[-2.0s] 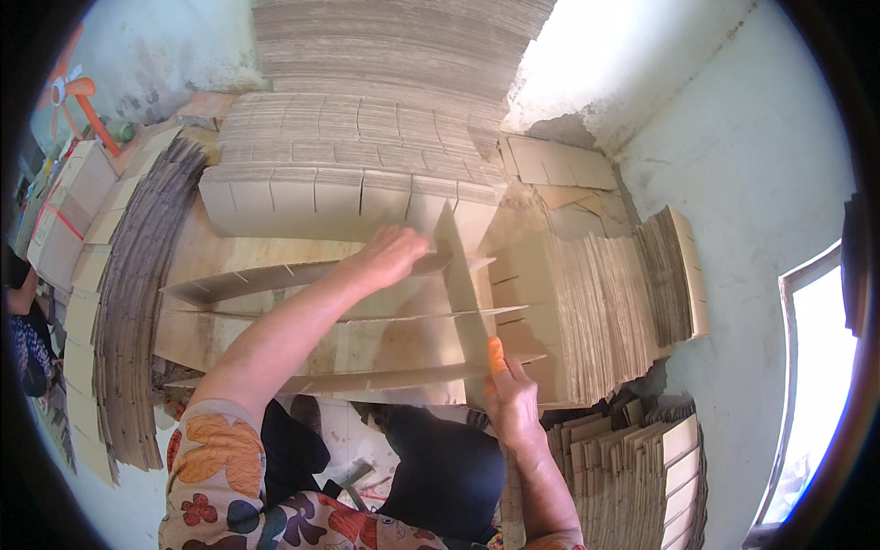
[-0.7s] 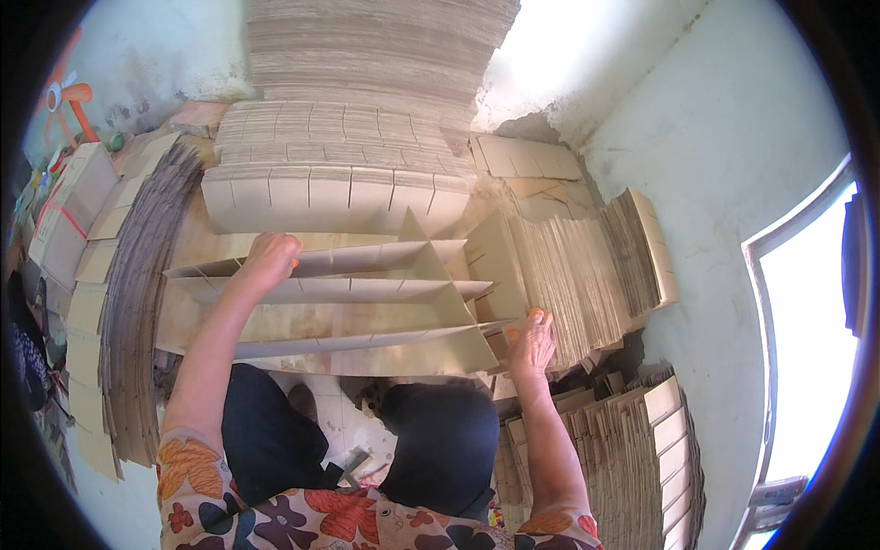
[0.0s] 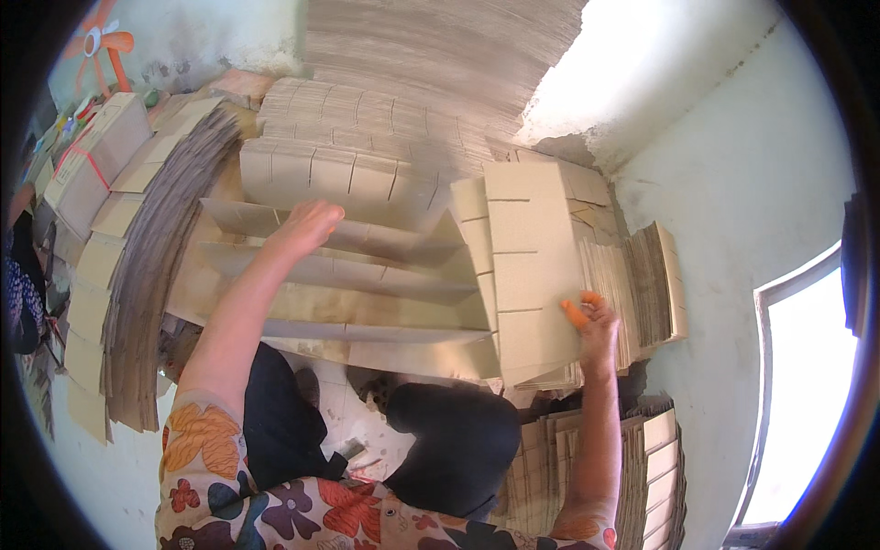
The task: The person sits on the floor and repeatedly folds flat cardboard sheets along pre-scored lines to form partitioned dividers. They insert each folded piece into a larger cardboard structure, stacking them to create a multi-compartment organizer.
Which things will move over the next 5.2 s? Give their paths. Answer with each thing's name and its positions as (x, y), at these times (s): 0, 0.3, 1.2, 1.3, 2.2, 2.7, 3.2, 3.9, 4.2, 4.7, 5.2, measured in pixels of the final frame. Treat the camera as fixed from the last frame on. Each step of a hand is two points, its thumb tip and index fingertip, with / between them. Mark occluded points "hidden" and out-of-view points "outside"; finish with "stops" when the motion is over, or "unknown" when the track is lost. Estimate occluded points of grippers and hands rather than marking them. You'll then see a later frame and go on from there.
cardboard partition grid: (355, 275) (353, 277) (332, 269) (332, 270) (326, 269) (332, 267) (333, 273) (336, 274) (328, 276) (309, 273) (305, 275)
short slotted cardboard sheet: (533, 268) (525, 283) (469, 268) (469, 266) (439, 273) (443, 273) (427, 279) (427, 293) stops
short slotted cardboard sheet: (474, 247) (480, 264) (480, 264) (480, 264) (480, 264) (480, 264) (480, 264) (496, 287) (533, 263) (412, 253) (409, 263)
left hand: (319, 226)/(320, 225) (355, 240)/(354, 217) (414, 330)/(410, 328) (415, 330)/(410, 329) (414, 330)/(412, 329) (410, 329)/(410, 328) (411, 332)/(409, 331) (388, 332)/(385, 308) (377, 327)/(374, 302) (360, 328)/(354, 330) (358, 324)/(356, 322)
right hand: (572, 305)/(575, 297) (557, 316)/(558, 320) (502, 306)/(511, 272) (504, 303)/(514, 270) (472, 313)/(473, 280) (478, 309)/(474, 285) (461, 321)/(455, 302) (522, 291)/(527, 297) (571, 276)/(564, 279) (454, 264)/(460, 236) (444, 261)/(446, 232)

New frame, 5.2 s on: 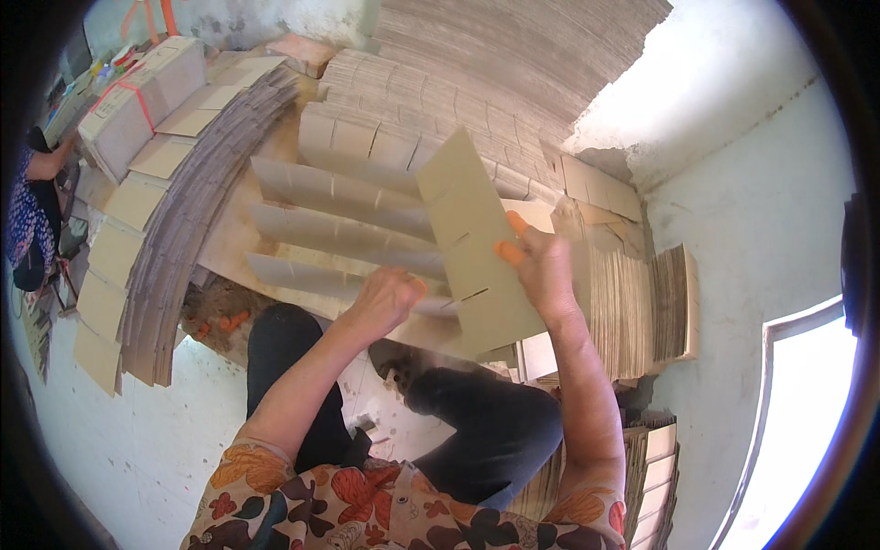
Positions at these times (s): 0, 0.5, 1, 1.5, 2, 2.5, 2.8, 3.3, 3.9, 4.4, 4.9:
cardboard partition grid: (360, 243) (366, 243) (383, 245) (381, 247) (354, 242) (349, 237) (341, 236) (341, 232) (351, 238) (370, 247) (370, 248)
short slotted cardboard sheet: (478, 245) (441, 258) (438, 266) stops
short slotted cardboard sheet: (536, 220) (536, 220) (538, 285) (565, 292) (515, 274) (441, 242) (420, 236) (407, 232) (379, 250) stops
short slotted cardboard sheet: hidden hidden hidden (520, 262) (520, 262) (520, 262) (520, 262) (520, 262) (520, 262) (519, 281) (576, 264)
left hand: (405, 299)/(405, 297) (414, 298)/(409, 297) (406, 300)/(405, 276) (391, 297)/(387, 272) (371, 290)/(363, 262) (369, 286)/(367, 285) (367, 286)/(361, 290) (370, 285)/(365, 287) (376, 286)/(374, 285) (363, 290)/(361, 261) (343, 286)/(341, 258)
right hand: (504, 249)/(509, 222) (458, 272)/(455, 263) (559, 294)/(575, 293) (602, 289)/(599, 298) (556, 267)/(563, 271) (487, 245)/(498, 230) (462, 230)/(469, 221) (448, 227)/(455, 219) (407, 260)/(409, 260) (530, 300)/(567, 273) (600, 297)/(604, 289)

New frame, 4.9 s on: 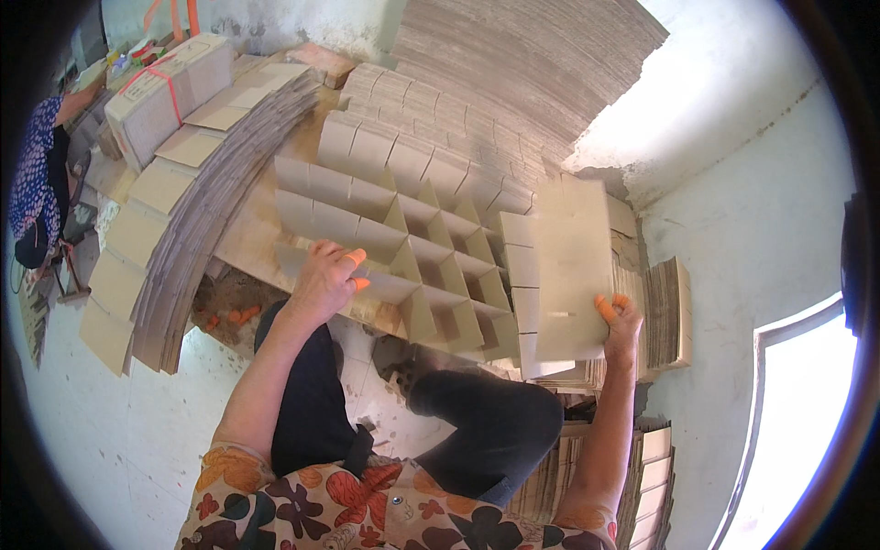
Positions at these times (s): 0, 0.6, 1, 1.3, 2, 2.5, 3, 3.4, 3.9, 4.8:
cardboard partition grid: (388, 247) (353, 235) (353, 235) (374, 240) (393, 254) (396, 256) (390, 253) (328, 234) (388, 306) (374, 239)
short slotted cardboard sheet: (575, 268) (386, 209) (369, 222) (359, 247) (363, 253) (363, 253) (363, 253) hidden hidden hidden
short slotted cardboard sheet: (523, 289) (523, 289) (523, 289) (523, 289) (538, 296) (539, 299) (584, 260) (343, 214) (294, 200) (304, 243)
left hand: (360, 282)/(360, 256) (341, 273)/(346, 270) (342, 275)/(346, 270) (347, 269)/(350, 268) (346, 275)/(350, 252) (353, 276)/(355, 257) (323, 266)/(321, 239) (305, 260)/(305, 253) (303, 260)/(307, 257) (312, 253)/(309, 255)
right hand: (597, 301)/(600, 295) (429, 229)/(435, 193) (393, 232)/(397, 215) (374, 257)/(378, 253) (557, 313)/(570, 318) (550, 309)/(561, 327) (612, 278)/(609, 273) (401, 215)/(420, 177) (354, 190)/(364, 158) (317, 228)/(329, 224)

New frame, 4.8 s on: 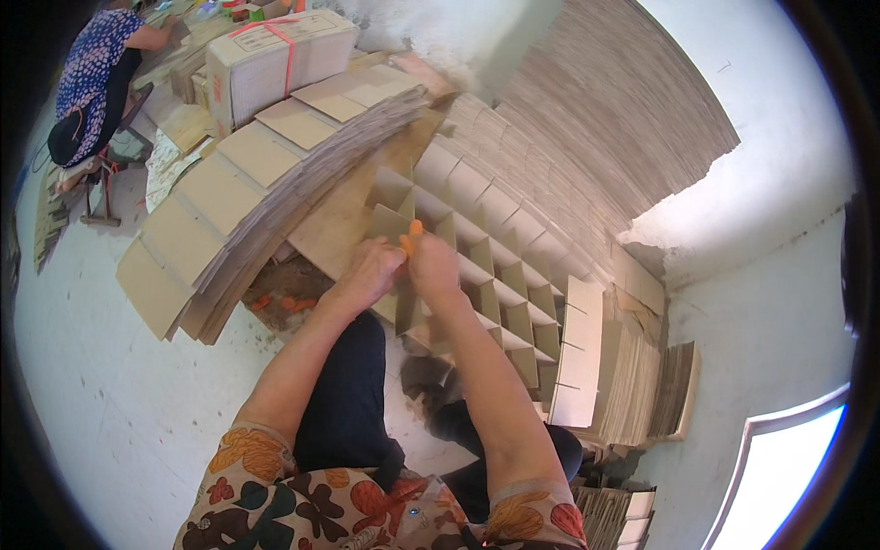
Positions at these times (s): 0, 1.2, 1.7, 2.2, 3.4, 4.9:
cardboard partition grid: (465, 272) (468, 282) (504, 223) (272, 106) (359, 111) (359, 111)
short slotted cardboard sheet: (579, 351) (564, 352) (667, 366) (593, 373) (627, 337) (629, 295)
long slotted cardboard strip: hidden hidden hidden hidden (517, 231) (512, 258)
left hand: (395, 268)/(393, 268) (441, 252)/(448, 250) (480, 208)/(492, 203) (272, 127)/(279, 102) (547, 260)/(559, 245) (547, 283)/(548, 287)
right hand: (404, 244)/(415, 243) (575, 341)/(589, 335) (690, 379)/(686, 400) (608, 368)/(618, 382) (643, 344)/(653, 341) (626, 312)/(652, 302)

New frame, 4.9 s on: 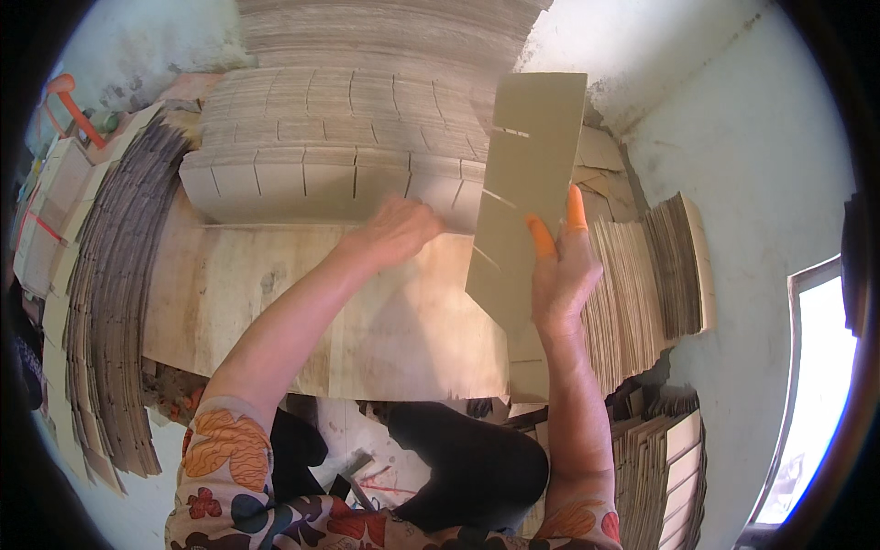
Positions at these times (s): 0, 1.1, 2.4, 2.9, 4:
short slotted cardboard sheet: (525, 199) (495, 206) (505, 194) (508, 198) (498, 210)
long slotted cardboard strip: (344, 227) (339, 303) (411, 316) (414, 319) (407, 330)
long slotted cardboard strip: (337, 190) (337, 190) (329, 202) (332, 197) (340, 243)
left hand: (412, 230)/(417, 233) (442, 287)/(443, 285) (416, 193)/(419, 185) (420, 186)/(428, 179) (427, 231)/(433, 230)
right hand: (539, 223)/(578, 188) (512, 304)/(540, 256) (500, 310)/(525, 277) (501, 309)/(528, 278) (516, 326)/(536, 278)

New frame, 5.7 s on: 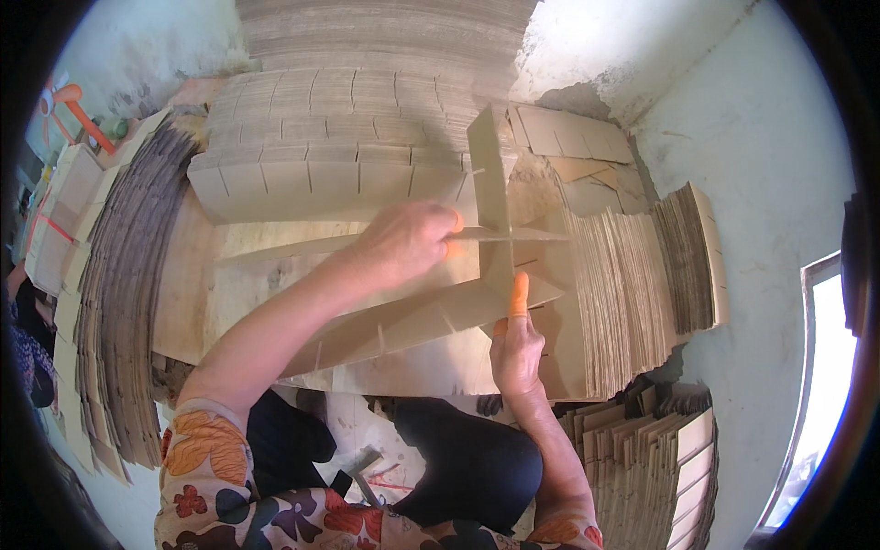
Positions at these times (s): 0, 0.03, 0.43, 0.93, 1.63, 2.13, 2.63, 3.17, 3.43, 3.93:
short slotted cardboard sheet: (492, 220) (496, 220) (495, 224) (488, 227) (495, 242) (492, 246) (482, 247) stops
long slotted cardboard strip: (406, 322) (406, 321) (410, 328) (402, 328) (390, 342) (377, 346) stops
long slotted cardboard strip: (360, 245) (360, 244) (386, 267) (381, 273) (382, 287) (379, 295) (372, 293) stops
long slotted cardboard strip: (337, 190) (337, 190) (334, 186) (336, 196) (345, 213) (330, 241) (320, 245) (322, 244) (321, 245) (322, 254)
left hand: (445, 242)/(445, 232) (445, 237)/(442, 226) (425, 179)/(427, 157) (414, 176)/(423, 175) (426, 189)/(433, 186) (420, 199)/(425, 195) (411, 206)/(411, 205) (411, 210)/(413, 209) (402, 211)/(405, 210) (411, 218)/(416, 215)
right hand: (511, 323)/(529, 274) (512, 324)/(531, 276) (510, 333)/(529, 288) (503, 329)/(522, 287) (508, 344)/(528, 305) (502, 347)/(522, 312) (501, 346)/(519, 309) (499, 347)/(518, 312) (498, 348)/(512, 311) (495, 348)/(509, 308)

